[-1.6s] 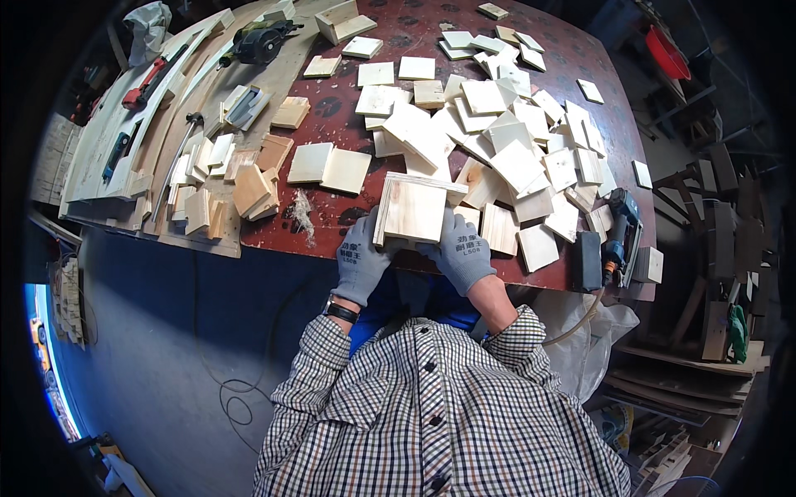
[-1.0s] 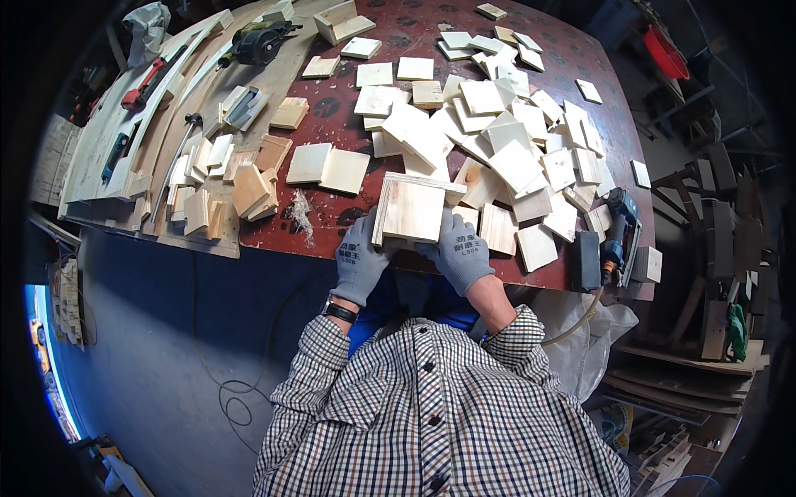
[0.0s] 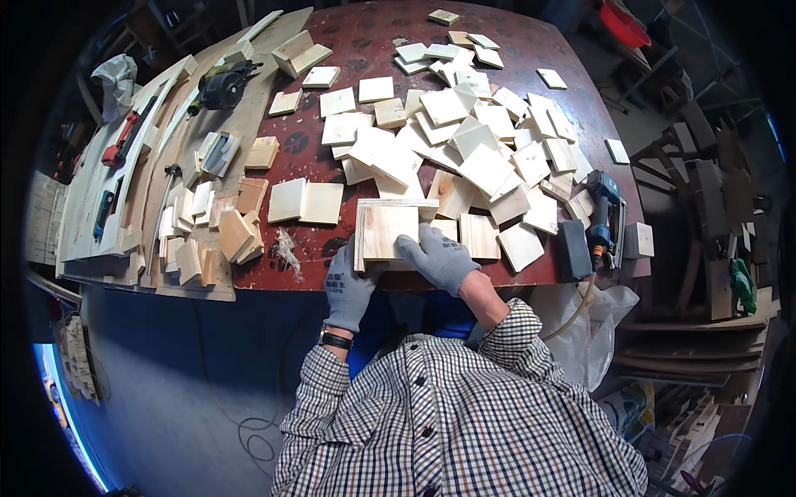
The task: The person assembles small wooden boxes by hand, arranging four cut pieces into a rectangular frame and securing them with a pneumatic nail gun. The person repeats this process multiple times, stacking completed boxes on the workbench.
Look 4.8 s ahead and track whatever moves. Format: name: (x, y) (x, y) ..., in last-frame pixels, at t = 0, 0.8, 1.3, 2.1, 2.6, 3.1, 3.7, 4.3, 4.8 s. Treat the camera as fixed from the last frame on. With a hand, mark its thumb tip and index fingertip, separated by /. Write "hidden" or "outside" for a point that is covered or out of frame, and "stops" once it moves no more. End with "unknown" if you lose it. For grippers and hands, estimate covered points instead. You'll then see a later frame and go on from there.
stack of square plywood pieces: (389, 234) (391, 234) (394, 232) (397, 231) (387, 230) (374, 231) (360, 233) (344, 239) (340, 245)
left hand: (378, 267)/(360, 243) (385, 267)/(356, 238) (383, 268)/(357, 235) (387, 266)/(359, 235) (374, 263)/(352, 241) (365, 260)/(346, 243) (351, 264)/(347, 255) (325, 269)/(325, 263) (318, 281)/(317, 273)
right hand: (400, 263)/(408, 242) (403, 242)/(423, 242) (406, 242)/(424, 242) (411, 238)/(424, 244) (435, 227)/(424, 236) (408, 267)/(411, 259) (402, 274)/(404, 267) (397, 290)/(395, 268) (401, 294)/(401, 270)

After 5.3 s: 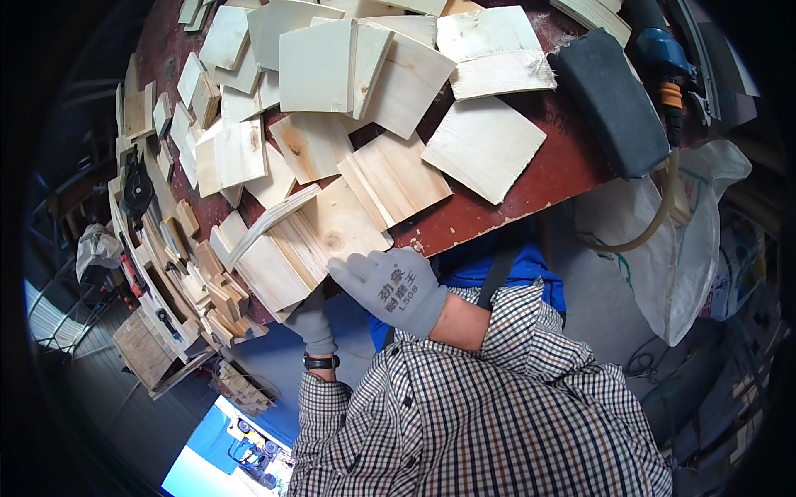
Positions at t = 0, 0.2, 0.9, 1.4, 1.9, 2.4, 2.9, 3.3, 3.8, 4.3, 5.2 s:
stack of square plywood pieces: (281, 263) (283, 259) (272, 262) (286, 245) (275, 255) (278, 252) (291, 237) (504, 172) (472, 244) (465, 247) (465, 241)
left hand: (305, 279)/(293, 272) (312, 274)/(286, 264) (322, 252)/(294, 245) (327, 247)/(298, 241) (325, 245)/(295, 240) (324, 248)/(293, 242) (327, 247)/(297, 244) (335, 252)/(294, 248) (324, 259)/(286, 252) (310, 268)/(279, 264) (317, 266)/(281, 262)
right hand: (360, 287)/(333, 261) (350, 286)/(338, 257) (299, 292)/(317, 252) (312, 266)/(329, 229) (293, 281)/(316, 236) (292, 275)/(313, 241) (303, 256)/(334, 204) (542, 231)/(538, 180) (498, 281)/(507, 224) (491, 282)/(503, 221) (489, 275)/(500, 218)

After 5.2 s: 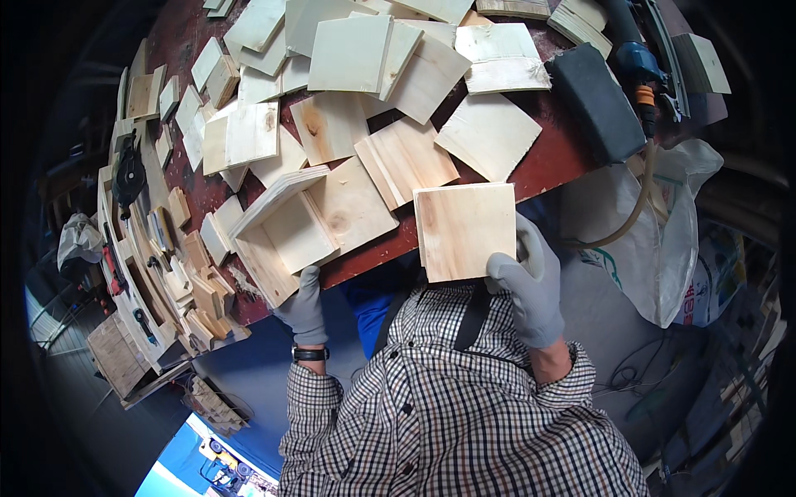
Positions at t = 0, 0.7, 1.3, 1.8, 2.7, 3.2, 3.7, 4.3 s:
stack of square plywood pieces: (465, 231) (449, 228) (342, 200) (322, 175) (306, 207) (306, 216) (454, 137) (366, 199)
left hand: (310, 264)/(273, 258) (334, 252)/(290, 243) (341, 230)/(290, 218) (343, 215)/(298, 204) (338, 226)/(294, 218) (337, 229)/(292, 223) (343, 236)/(289, 227) (333, 238)/(296, 240)
right hand: (492, 259)/(496, 214) (480, 262)/(481, 211) (371, 209)/(378, 206) (346, 170)/(357, 178) (326, 233)/(334, 189) (322, 232)/(331, 198) (496, 152)/(488, 145) (387, 208)/(390, 184)

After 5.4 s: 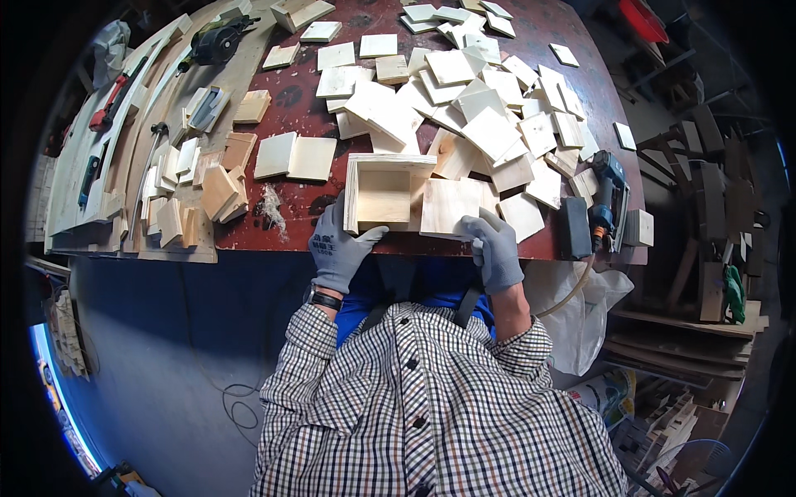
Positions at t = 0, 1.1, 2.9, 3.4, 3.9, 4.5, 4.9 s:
stack of square plywood pieces: (451, 209) (464, 205) (283, 184) (284, 185) (284, 181) (290, 179) (288, 169)
left hand: (386, 227)/(351, 202) (389, 226)/(351, 192) (396, 211)/(378, 192) (403, 205)/(378, 185) (403, 202)/(377, 189) (398, 206)/(371, 186) (406, 201)/(371, 169)
right hand: (470, 219)/(462, 216) (485, 218)/(480, 210) (290, 191)/(288, 162) (291, 190)/(286, 157) (293, 184)/(288, 159) (297, 180)/(290, 152) (296, 171)/(291, 144)

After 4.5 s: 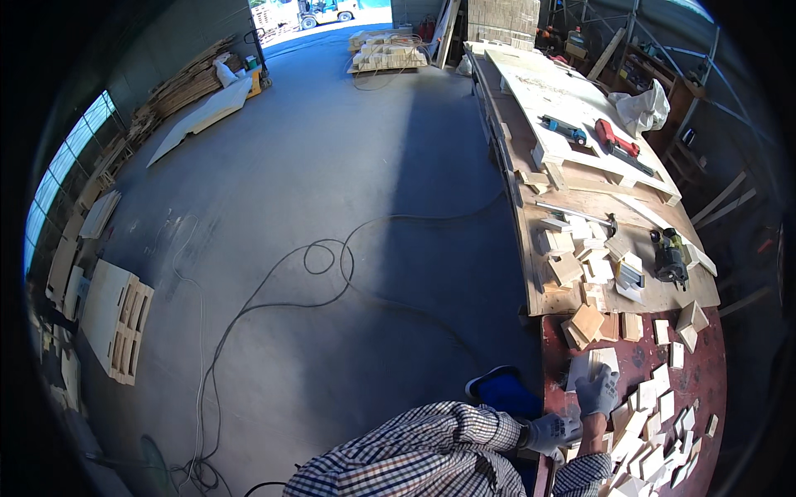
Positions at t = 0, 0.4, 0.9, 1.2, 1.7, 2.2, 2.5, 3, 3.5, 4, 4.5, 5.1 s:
right hand: (583, 380)/(601, 368) (590, 379)/(607, 369) (590, 381)/(610, 368) (588, 382)/(607, 369) (588, 382)/(605, 370) (588, 382)/(605, 370) (591, 381)/(606, 370) (590, 379)/(606, 369) (589, 380)/(605, 369) (585, 377)/(600, 374) (586, 376)/(601, 377) (572, 371)/(568, 379)

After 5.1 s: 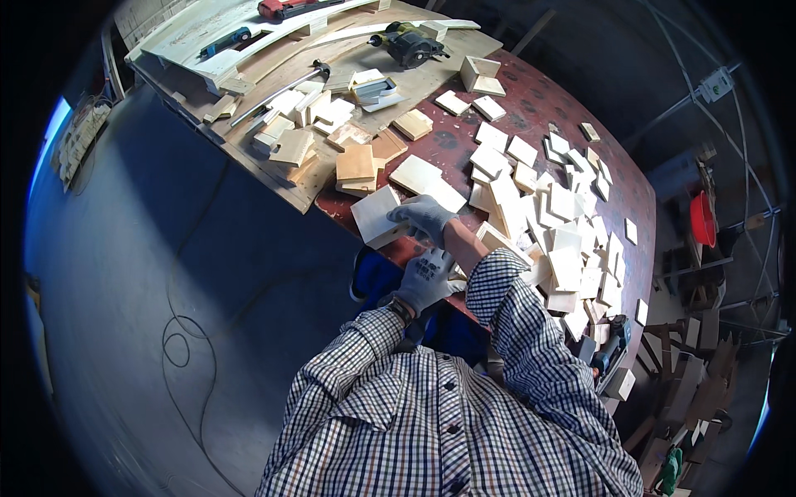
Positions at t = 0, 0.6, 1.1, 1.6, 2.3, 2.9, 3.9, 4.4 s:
right hand: (388, 213)/(395, 221) (406, 206)/(419, 199) (483, 291)/(501, 281) (463, 291)/(474, 287) (476, 278)/(486, 281) (478, 279)/(487, 280) stops

